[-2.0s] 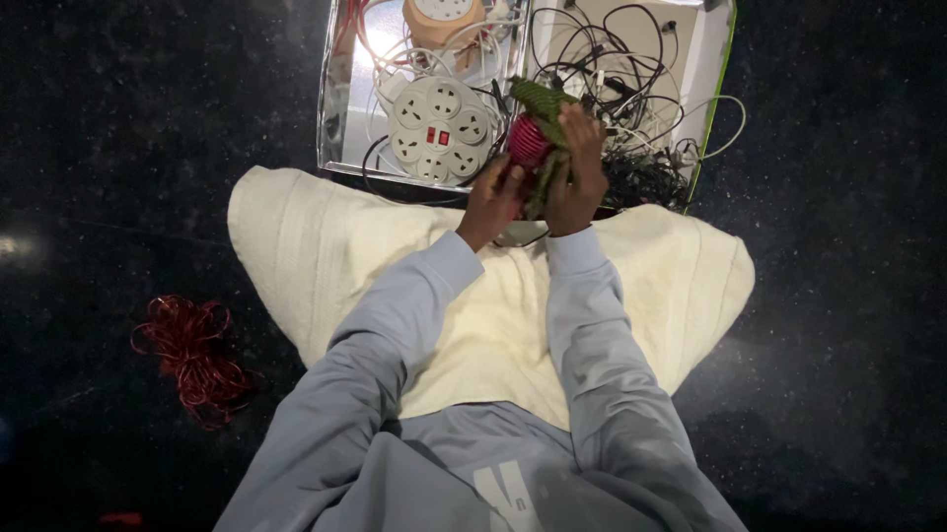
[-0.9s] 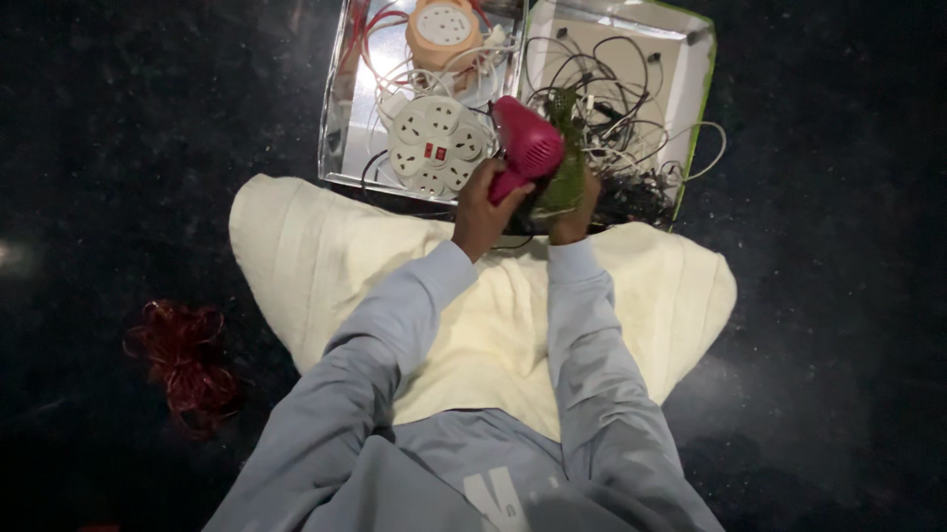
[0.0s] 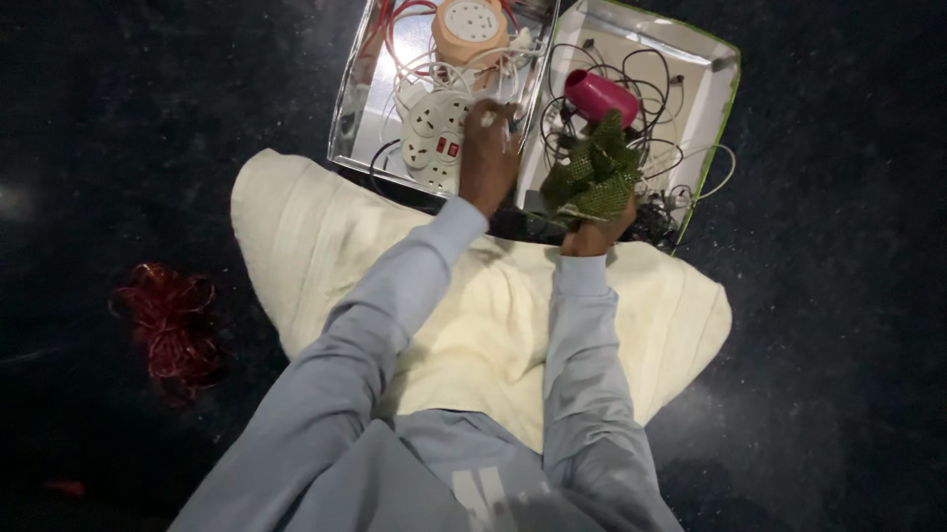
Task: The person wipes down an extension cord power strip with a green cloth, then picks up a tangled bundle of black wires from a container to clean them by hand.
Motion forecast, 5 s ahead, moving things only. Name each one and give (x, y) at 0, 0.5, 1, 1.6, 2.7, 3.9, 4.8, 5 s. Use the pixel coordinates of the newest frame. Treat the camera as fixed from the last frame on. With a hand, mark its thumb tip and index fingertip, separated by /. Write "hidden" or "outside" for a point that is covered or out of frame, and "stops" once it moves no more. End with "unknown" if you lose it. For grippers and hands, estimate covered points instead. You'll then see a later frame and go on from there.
green cloth: (593, 174) (588, 175) (599, 171) (550, 156) (545, 159) (538, 158) (513, 172) (517, 167)
round white power strip: (441, 139) (458, 145) (473, 138) (524, 174) (514, 158) (509, 160) (515, 148) (507, 148)
left hand: (517, 137)/(512, 106) (452, 147)/(406, 124) (461, 146)/(457, 117) (507, 177)/(542, 172) (479, 155)/(518, 149) (477, 158)/(513, 150) (459, 153)/(494, 144) (452, 153)/(490, 141)
right hand: (608, 180)/(609, 166) (606, 180)/(604, 167) (613, 176)/(621, 161) (562, 163)/(565, 133) (548, 179)/(550, 144) (540, 173)/(541, 137) (493, 215)/(478, 181) (508, 212)/(497, 178)

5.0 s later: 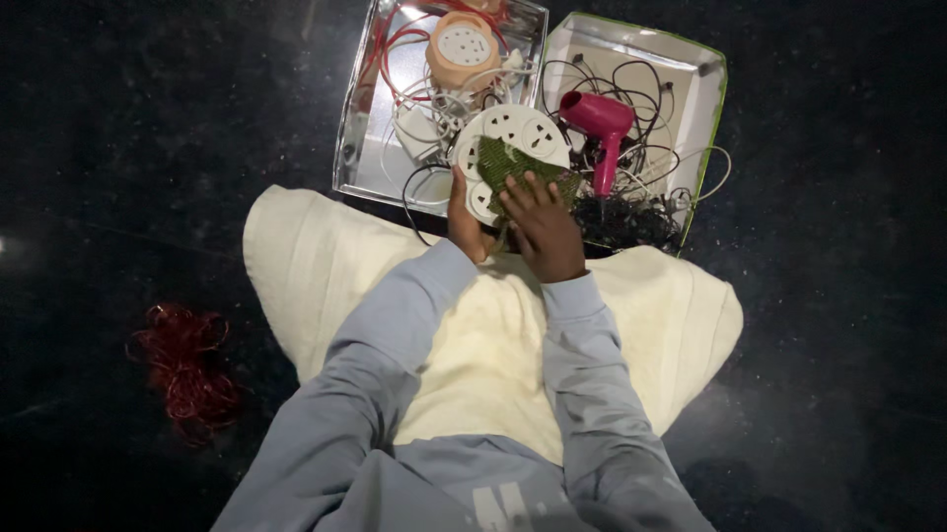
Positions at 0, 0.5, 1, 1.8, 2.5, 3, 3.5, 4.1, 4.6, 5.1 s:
green cloth: (522, 180) (554, 173) (528, 175) (552, 170) (521, 183) (506, 189) (544, 182) (534, 193) (512, 185) (540, 171)
round white power strip: (512, 163) (527, 177) (542, 178) (540, 193) (499, 159) (526, 174) (525, 180) (545, 188) (512, 163) (513, 169)
left hand: (455, 170)/(493, 156) (479, 173)/(517, 164) (483, 178)/(517, 173) (496, 188)/(522, 185) (443, 172)/(474, 153) (470, 183)/(508, 174) (477, 185)/(513, 171) (496, 194)/(517, 180) (453, 171)/(497, 162) (465, 172)/(498, 159)
right hand: (516, 226)/(503, 193) (558, 187)/(563, 151) (503, 215)/(495, 180) (540, 195)/(541, 158) (527, 216)/(521, 182) (495, 223)/(488, 187) (553, 189)/(557, 152) (509, 207)/(507, 170) (504, 224)/(493, 184) (547, 204)/(552, 155)

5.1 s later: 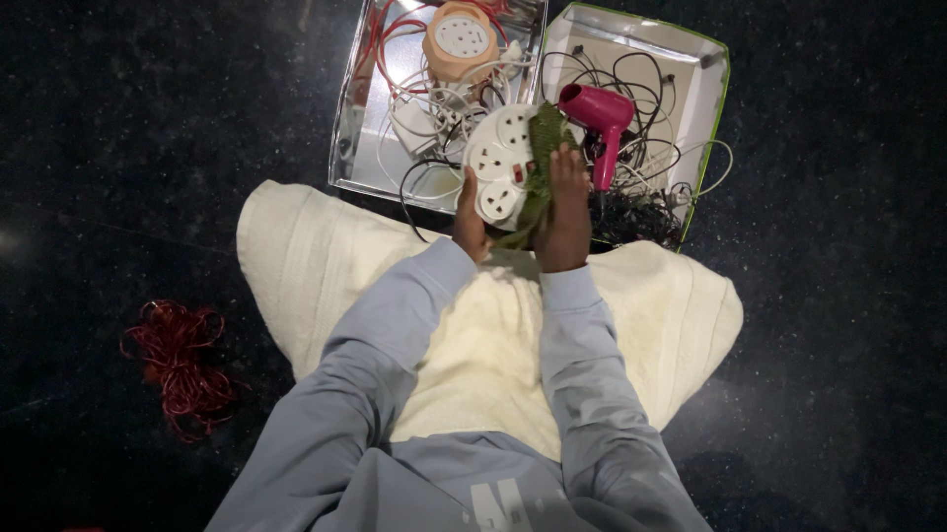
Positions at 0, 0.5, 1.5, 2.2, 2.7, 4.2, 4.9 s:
green cloth: (542, 167) (542, 174) (536, 166) (521, 180) (503, 198) (531, 169) (503, 195)
round white power strip: (515, 166) (545, 186) (546, 190) (502, 161) (530, 177) (532, 180) (511, 164)
left hand: (467, 169)/(499, 156) (507, 194)/(519, 177) (508, 200)/(513, 173) (455, 169)/(493, 155) (482, 187)/(506, 176) (485, 176)/(517, 167) (461, 176)/(492, 164)
right hand: (549, 200)/(554, 151) (540, 192)/(530, 153) (545, 197)/(536, 150) (536, 212)/(521, 170) (513, 225)/(496, 180) (559, 197)/(555, 149) (519, 233)/(507, 187)

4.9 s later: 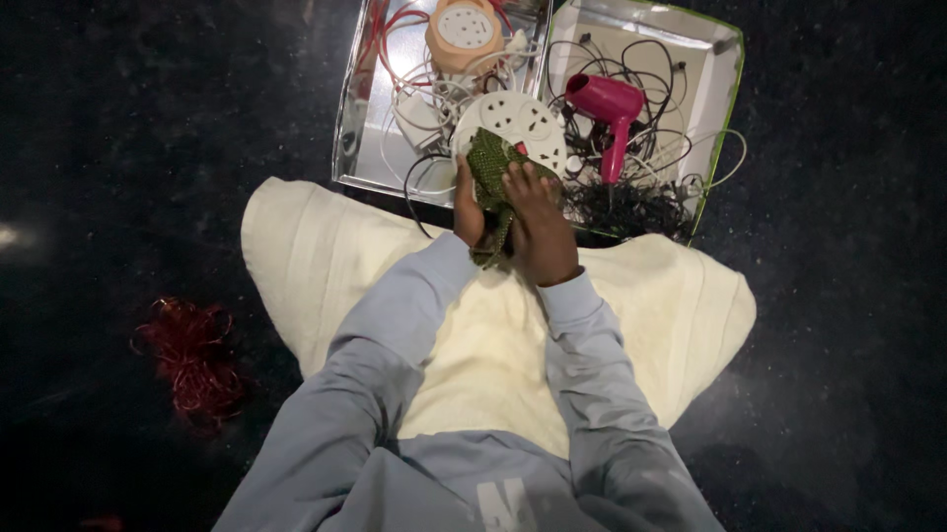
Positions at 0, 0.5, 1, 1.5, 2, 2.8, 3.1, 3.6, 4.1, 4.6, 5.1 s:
green cloth: (502, 183) (516, 168) (503, 181) (513, 156) (526, 154) (539, 157) (523, 175) (513, 181) (541, 168) (513, 176) (532, 154)
round white power strip: (511, 149) (526, 174) (513, 153) (532, 164) (536, 164) (531, 168) (542, 172) (511, 153) (539, 182) (533, 156) (505, 146)
left hand: (459, 162)/(491, 149) (475, 183)/(508, 171) (456, 175)/(490, 160) (479, 177)/(517, 167) (482, 170)/(521, 166) (485, 168)/(519, 160) (491, 177)/(521, 168) (452, 160)/(486, 145) (490, 175)/(524, 167) (485, 173)/(507, 160) (455, 145)/(489, 130)
right hand: (518, 222)/(505, 175) (545, 198)/(533, 147) (529, 218)/(509, 167) (543, 185)/(527, 130) (539, 185)/(527, 131) (570, 192)/(567, 136) (532, 198)/(519, 150) (539, 213)/(520, 171) (572, 190)/(570, 138) (516, 214)/(497, 167) (557, 189)/(555, 141)

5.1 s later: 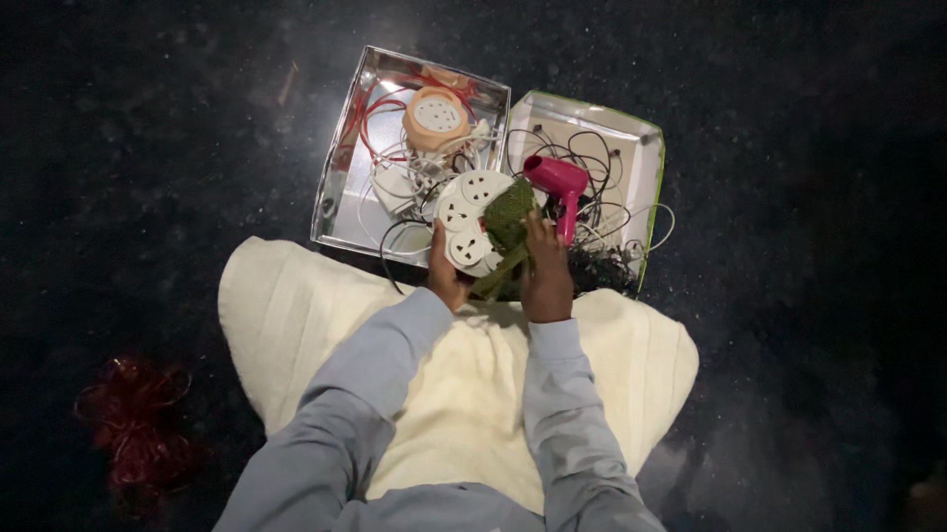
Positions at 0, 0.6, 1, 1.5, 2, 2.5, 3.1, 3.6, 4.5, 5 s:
green cloth: (509, 229) (575, 214) (510, 238) (515, 243) (505, 248) (523, 235) (501, 245) (500, 241) (494, 250) (533, 234)
left hand: (437, 220)/(467, 208) (449, 223)/(480, 211) (442, 225)/(473, 211) (440, 225)/(471, 210) (433, 224)/(463, 207) (449, 225)/(476, 209) (436, 218)/(464, 201) (462, 224)/(485, 214) (437, 216)/(468, 201) (450, 222)/(482, 208)
right hand: (531, 260)/(529, 218) (582, 246)/(588, 220) (519, 270)/(511, 232) (517, 264)/(517, 229) (509, 276)/(504, 239) (520, 262)/(526, 226) (499, 270)/(499, 237) (498, 270)/(496, 233) (501, 271)/(497, 251) (531, 254)/(537, 223)

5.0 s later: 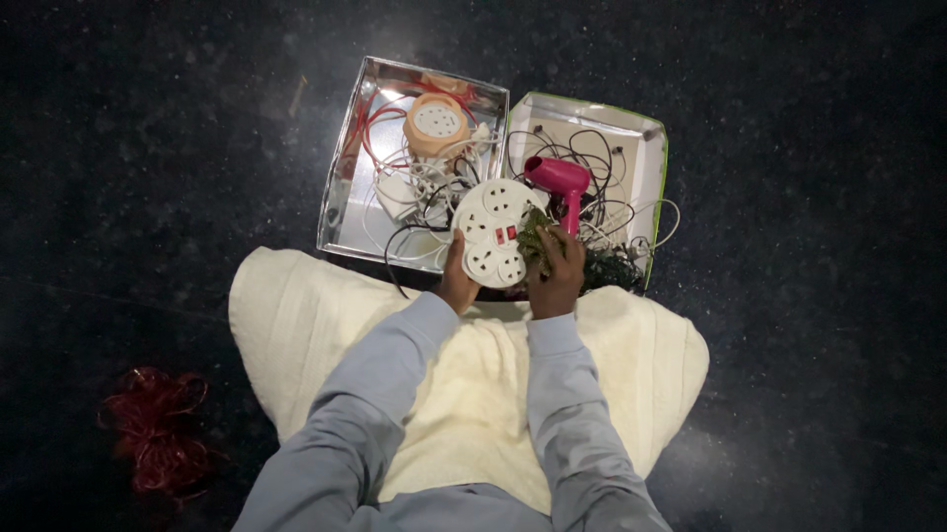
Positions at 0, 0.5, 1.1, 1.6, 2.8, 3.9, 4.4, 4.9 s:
green cloth: (536, 239) (508, 251) (509, 252) (529, 241) (513, 251) (524, 240) (506, 246) (523, 232)
round white power strip: (499, 232) (475, 214) (480, 216) (501, 230) (504, 232) (518, 246) (514, 240) (509, 232)
left hand: (454, 231)/(486, 217) (432, 225)/(462, 208) (436, 224)/(467, 206) (458, 230)/(483, 217) (463, 230)/(488, 221) (489, 244)/(498, 229) (476, 232)/(494, 226) (472, 228)/(492, 220)
right hand: (535, 260)/(539, 228) (513, 269)/(506, 249) (519, 270)/(511, 249) (531, 255)/(529, 232) (516, 264)/(516, 245) (518, 258)/(522, 235) (502, 265)/(503, 238) (528, 254)/(526, 224)

